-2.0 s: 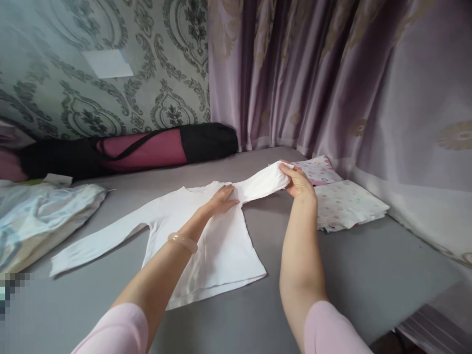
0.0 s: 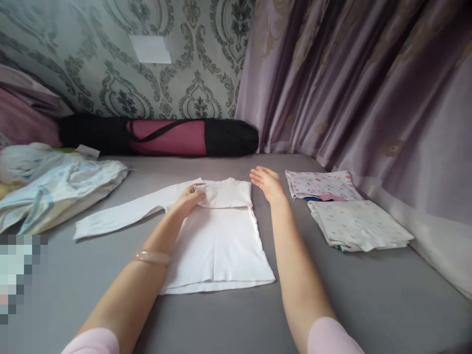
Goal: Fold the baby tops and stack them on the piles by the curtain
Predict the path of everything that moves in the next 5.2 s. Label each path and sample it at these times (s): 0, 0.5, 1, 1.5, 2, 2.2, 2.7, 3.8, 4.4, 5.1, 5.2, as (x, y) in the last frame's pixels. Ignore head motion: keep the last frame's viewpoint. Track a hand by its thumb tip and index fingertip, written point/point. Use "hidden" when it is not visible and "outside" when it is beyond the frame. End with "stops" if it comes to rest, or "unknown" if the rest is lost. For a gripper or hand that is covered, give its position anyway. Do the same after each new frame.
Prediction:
white long-sleeved baby top: (218, 232) (216, 232) (216, 232) (218, 231) (220, 230) (219, 228) (210, 231) (207, 231) (204, 230) (203, 235) (205, 235)
left hand: (211, 193)/(209, 187) (203, 189)/(199, 181) (197, 192)/(202, 189) (194, 194)/(200, 189) (201, 196)/(201, 191) (195, 196)/(195, 189) unknown
right hand: (257, 168)/(257, 168) (229, 192)/(229, 184) (228, 194)/(237, 186) (240, 192)/(247, 184) (234, 194)/(241, 185) (232, 194)/(240, 185) (188, 202)/(192, 190) (167, 196)/(176, 186) (157, 201)/(175, 184) (219, 182)/(210, 190) (221, 182)/(210, 190)

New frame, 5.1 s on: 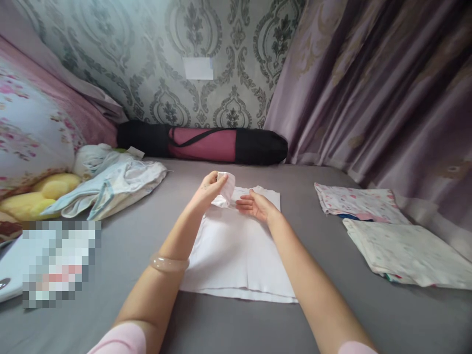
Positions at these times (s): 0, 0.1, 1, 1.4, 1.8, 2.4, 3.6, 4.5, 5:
left hand: (231, 175)/(224, 182) (235, 178)/(228, 186) (206, 190)/(209, 185) (216, 210)/(217, 191) (219, 209)/(218, 193) (227, 205)/(236, 198) (223, 203)/(219, 192) (211, 279)/(220, 252) (185, 302)/(194, 272)
right hand: (250, 190)/(241, 197) (252, 190)/(240, 196) (252, 189)/(250, 190) (257, 196)/(255, 193) (262, 199)/(261, 194) (228, 209)/(227, 195) (258, 211)/(260, 199) (263, 306)/(251, 273) (305, 324)/(285, 296)

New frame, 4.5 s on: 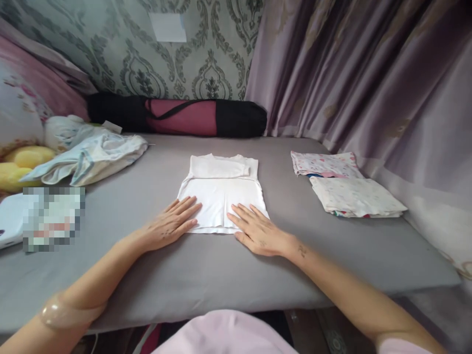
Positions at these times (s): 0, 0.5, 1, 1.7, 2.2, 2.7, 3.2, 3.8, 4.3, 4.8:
white long-sleeved baby top: (223, 194) (221, 194) (221, 193) (222, 191) (221, 195) (222, 197) (221, 196) (223, 183) stops
left hand: (193, 223)/(202, 206) (171, 237)/(179, 221) (162, 232)/(178, 223) (166, 221)/(175, 218) (170, 224)/(178, 213) (150, 233)/(170, 223) (167, 201)/(169, 202) (184, 168)/(189, 166) (188, 169)/(189, 168) (189, 169)/(187, 168)
right hand: (235, 235)/(228, 216) (266, 243)/(254, 228) (276, 229)/(263, 224) (281, 215)/(267, 212) (276, 222)/(263, 219) (286, 228)/(270, 224) (282, 204)/(275, 205) (263, 170)/(259, 166) (261, 172)/(259, 170) (260, 170)/(261, 169)

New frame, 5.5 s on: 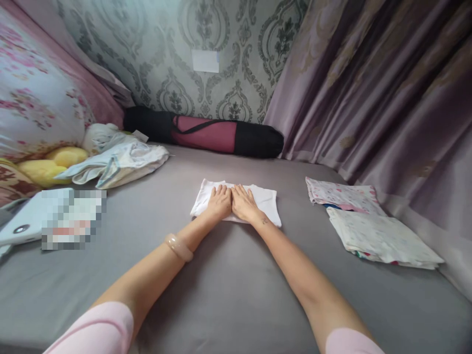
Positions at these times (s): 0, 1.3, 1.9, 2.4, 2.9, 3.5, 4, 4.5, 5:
left hand: (230, 200)/(232, 190) (224, 195)/(215, 187) (223, 191)/(219, 185) (231, 200)/(226, 191) (231, 200)/(227, 192) (228, 198)/(227, 192) (212, 186)/(216, 180) (198, 182)/(200, 174) (192, 182)/(192, 174)
right hand: (233, 200)/(231, 188) (257, 199)/(263, 192) (263, 196)/(267, 186) (255, 200)/(260, 192) (261, 196)/(268, 190) (246, 202)/(248, 192) (230, 197)/(235, 186) (223, 195)/(227, 186) (214, 192)/(221, 185)

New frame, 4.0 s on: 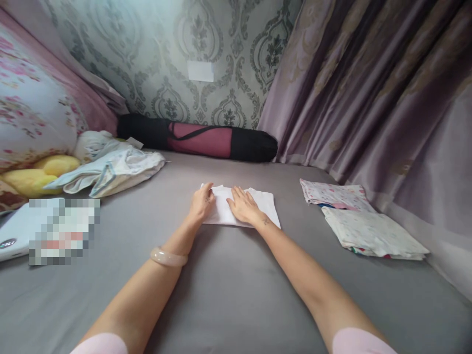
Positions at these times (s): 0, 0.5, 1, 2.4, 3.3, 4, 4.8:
left hand: (211, 190)/(214, 184) (197, 187)/(198, 179) (191, 186)/(190, 179) (208, 190)/(214, 182) (221, 195)/(221, 193) (205, 194)/(209, 188) (206, 186)/(209, 186)
right hand: (229, 200)/(233, 190) (222, 198)/(225, 189) (213, 196)/(219, 189) (214, 193)/(220, 187) (250, 195)/(254, 191) (265, 195)/(261, 193) (274, 188)/(270, 186)

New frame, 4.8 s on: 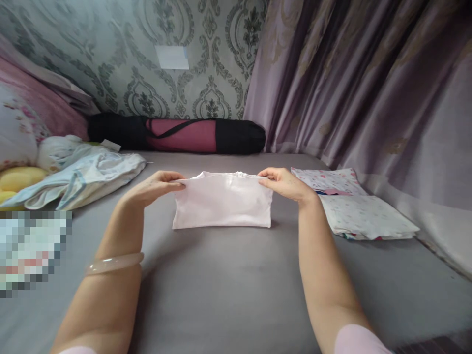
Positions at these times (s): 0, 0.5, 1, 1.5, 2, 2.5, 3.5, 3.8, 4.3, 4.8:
white long-sleeved baby top: (223, 200) (225, 172) (221, 215) (220, 214) (222, 214) (222, 214) (224, 216) (223, 215) stops
left hand: (185, 187)/(189, 186) (180, 163)/(177, 157) (183, 200)/(192, 195) (184, 195)/(190, 195) (175, 190)/(182, 190) (188, 189)/(194, 188) (206, 201)/(214, 198) (206, 200)/(213, 197) (222, 204)/(228, 204) (224, 207)/(215, 196)
right hand: (259, 182)/(255, 180) (268, 165)/(266, 160) (255, 199)/(254, 201) (202, 207)/(204, 191) (184, 209)/(192, 195) (183, 202)/(184, 193) (226, 209)/(231, 197) (239, 203)/(244, 192) (233, 205)/(232, 192) (235, 207)/(238, 196)

